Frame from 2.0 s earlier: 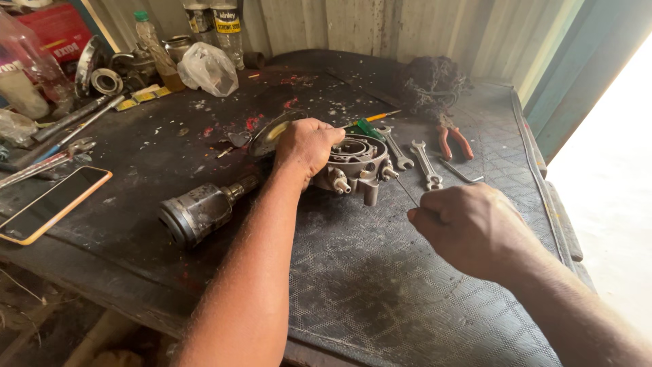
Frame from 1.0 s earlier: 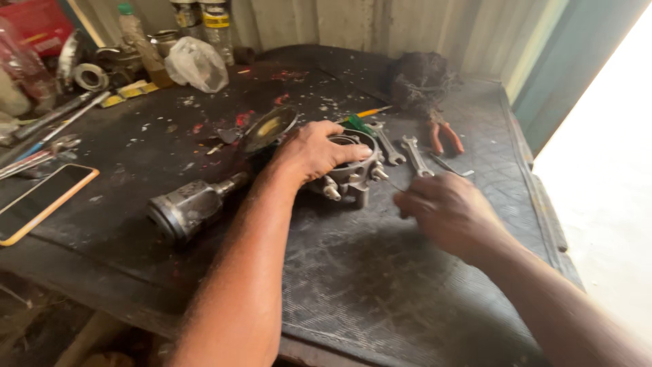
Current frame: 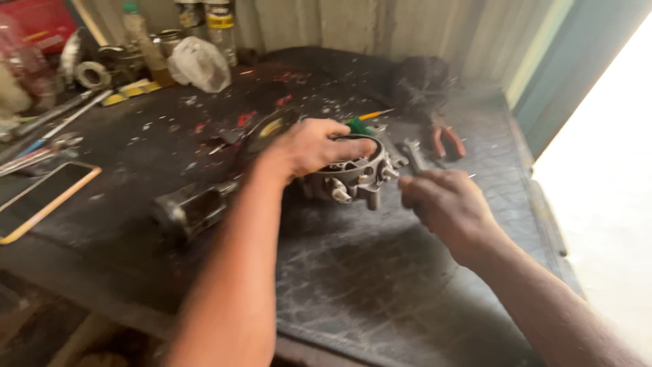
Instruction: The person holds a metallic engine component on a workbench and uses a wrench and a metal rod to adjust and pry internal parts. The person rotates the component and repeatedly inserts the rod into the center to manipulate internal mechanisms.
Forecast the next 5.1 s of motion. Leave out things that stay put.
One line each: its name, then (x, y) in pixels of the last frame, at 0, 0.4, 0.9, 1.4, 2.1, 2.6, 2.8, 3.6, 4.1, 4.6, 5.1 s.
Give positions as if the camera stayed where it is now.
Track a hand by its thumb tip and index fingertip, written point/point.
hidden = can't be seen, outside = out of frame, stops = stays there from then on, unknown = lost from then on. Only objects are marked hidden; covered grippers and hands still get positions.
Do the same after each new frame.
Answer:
round metal engine housing: (351, 169) (387, 166) (358, 155) (348, 184) (340, 145) (350, 166) (341, 212) (342, 217) (340, 217) (334, 211) (333, 210)
thin wire rod with loop end: (426, 174) (438, 168) (429, 156) (396, 219) (401, 200) (410, 200) (414, 199) (415, 196) (414, 195) (406, 192) (406, 191)
left hand: (367, 151)/(352, 142) (370, 219)/(371, 149) (360, 135)/(338, 109) (359, 151)/(345, 144) (334, 79)/(332, 75) (237, 71)/(294, 70) (339, 112)/(352, 123) (365, 174)/(364, 176) (363, 175)/(365, 177) stops
right hand: (406, 177)/(407, 199) (460, 157)/(456, 170) (446, 161)/(441, 184) (400, 225)/(417, 235) (401, 209)/(408, 209) (419, 194)/(428, 197) (419, 203)/(430, 201) (421, 201)/(427, 199) (430, 202)/(429, 198) (415, 194)/(424, 195) (417, 196)/(420, 191)

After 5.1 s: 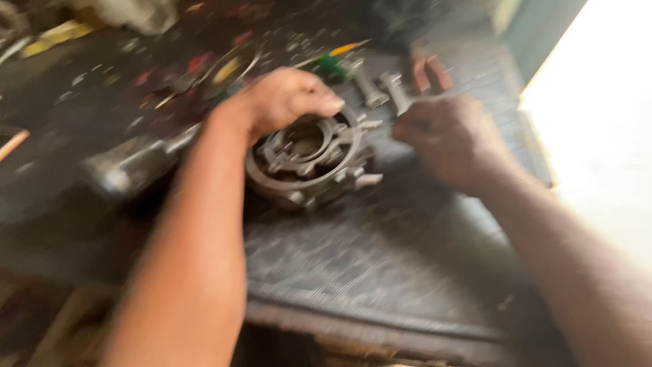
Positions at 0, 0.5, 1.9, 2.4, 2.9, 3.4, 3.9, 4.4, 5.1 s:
round metal engine housing: (308, 153) (302, 155) (374, 88) (366, 92) (316, 84) (301, 86) (297, 85) (294, 87) (289, 101)
thin wire rod with loop end: (388, 124) (385, 124) hidden (455, 63) (365, 148) (362, 136) hidden hidden (326, 54)
left hand: (338, 112)/(335, 114) (340, 111)/(335, 115) (386, 33)/(390, 27) (380, 26)/(394, 19) (290, 16)/(305, 4) (266, 30)/(302, 6) (273, 10)/(278, 7) (269, 20)/(283, 11) (261, 1)/(281, 18)
right hand: (400, 129)/(403, 124) (393, 124)/(402, 122) (473, 48)/(457, 57) (496, 50)/(491, 63) (384, 132)/(393, 127) (369, 125)/(375, 125) (387, 41)/(378, 57) (332, 51)/(331, 43) (335, 55)/(327, 58)

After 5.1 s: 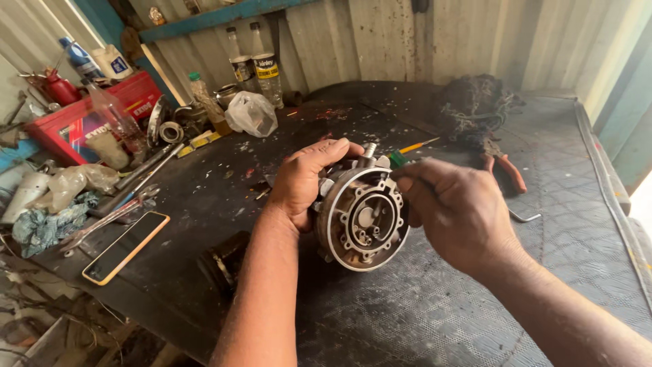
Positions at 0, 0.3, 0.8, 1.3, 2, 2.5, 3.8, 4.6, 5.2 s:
thin wire rod with loop end: (395, 178) (394, 181) (393, 185) (391, 190) hidden hidden hidden (415, 173) (413, 175)
left hand: (342, 141)/(358, 150) (341, 138)/(356, 148) (349, 137)/(366, 149) (359, 135)/(377, 146) (358, 139)/(378, 150) (354, 135)/(373, 147) (349, 135)/(369, 149) (354, 135)/(376, 148) (358, 136)/(376, 148)
right hand: (403, 181)/(396, 180) (400, 184)/(396, 182) (380, 220)/(376, 207) (406, 203)/(398, 185) (387, 207)/(385, 197) (393, 206)/(387, 197) (408, 185)/(402, 181) (429, 178)/(425, 169) (426, 177)/(422, 168)

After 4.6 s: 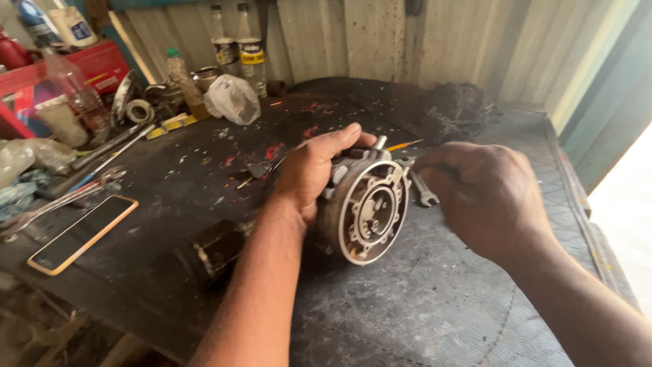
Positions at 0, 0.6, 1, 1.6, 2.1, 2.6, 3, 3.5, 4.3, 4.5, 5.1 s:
round metal engine housing: (365, 208) (366, 209) (362, 207) (363, 207) (363, 208) (363, 207) (357, 202) (364, 204) (363, 202) (355, 200) (355, 199)
thin wire rod with loop end: (410, 168) (407, 171) (402, 173) (405, 174) (404, 174) (411, 176) (416, 177) (422, 178) (426, 159) (465, 151) (433, 239)
left hand: (352, 126)/(371, 141) (356, 128)/(371, 141) (349, 127)/(367, 141) (347, 124)/(367, 140) (348, 127)/(367, 142) (347, 125)/(366, 142) (333, 124)/(353, 140) (348, 123)/(370, 135) (345, 147)/(363, 141) (328, 152)/(347, 144) (326, 136)/(348, 146)
right hand: (423, 174)/(419, 165) (422, 172)/(417, 164) (419, 178)/(413, 171) (418, 172)/(412, 166) (414, 174)/(408, 170) (433, 170)/(417, 164) (441, 198)/(435, 194) (439, 185)/(442, 178) (441, 170)/(447, 160) (476, 168)/(480, 162) (434, 177)/(436, 174)

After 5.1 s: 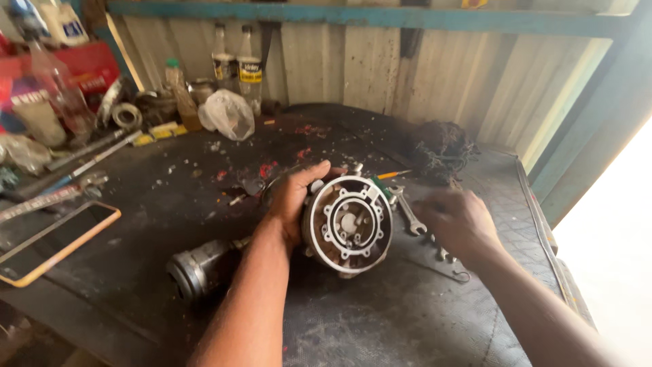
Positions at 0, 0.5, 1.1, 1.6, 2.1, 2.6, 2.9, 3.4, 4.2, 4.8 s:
round metal engine housing: (346, 224) (362, 227) (364, 225) (366, 231) (365, 229) (365, 228) (365, 229) (372, 231) stops
long flat dark metal blade: hidden hidden (406, 107) (539, 209) (512, 235) (515, 232) (516, 237) (524, 208) (521, 194) (526, 194)
left hand: (324, 163)/(343, 173) (349, 165)/(367, 171) (341, 172)/(362, 170) (349, 176)/(370, 174) (348, 176)/(367, 173) (347, 176)/(366, 174) (348, 176)/(367, 174) (354, 174)/(373, 176) (353, 176)/(373, 179) (350, 176)/(365, 182)
right hand: (420, 208)/(421, 205) (384, 164)/(390, 149) (407, 143)/(404, 141) (440, 215)/(444, 219) (415, 209)/(421, 212) (423, 208)/(428, 212) (412, 215)/(420, 217) (423, 222)/(424, 230) (418, 237)/(407, 236) (415, 222)/(414, 224)

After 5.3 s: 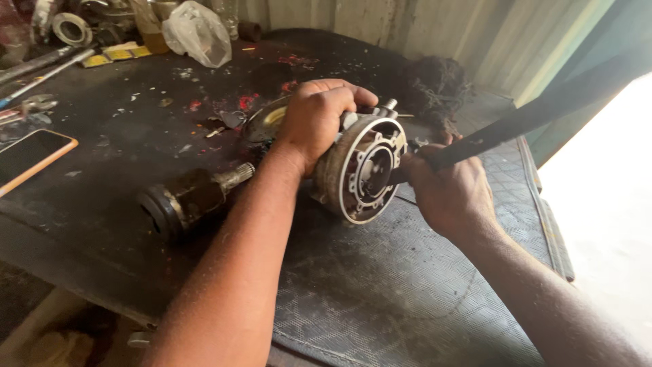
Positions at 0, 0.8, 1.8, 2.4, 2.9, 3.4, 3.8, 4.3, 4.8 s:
round metal engine housing: (363, 167) (365, 167) (376, 158) (380, 161) (383, 147) stops
long flat dark metal blade: (520, 122) (517, 118) (540, 144) (540, 141) (543, 171) (539, 186) (531, 207) (525, 198) (528, 141)
left hand: (346, 102)/(371, 104) (347, 100)/(370, 101) (380, 127)/(394, 100) (384, 131)/(395, 107) (386, 101)/(364, 95) (372, 93)/(363, 84) (375, 84)/(357, 82) stops
right hand: (408, 159)/(400, 166) (415, 164)/(405, 164) (415, 165)/(414, 175) (414, 160)/(412, 174) (435, 148)/(436, 156) (431, 150)/(438, 151) (436, 144)/(447, 156) (411, 149)/(421, 157) (413, 154)/(412, 167)

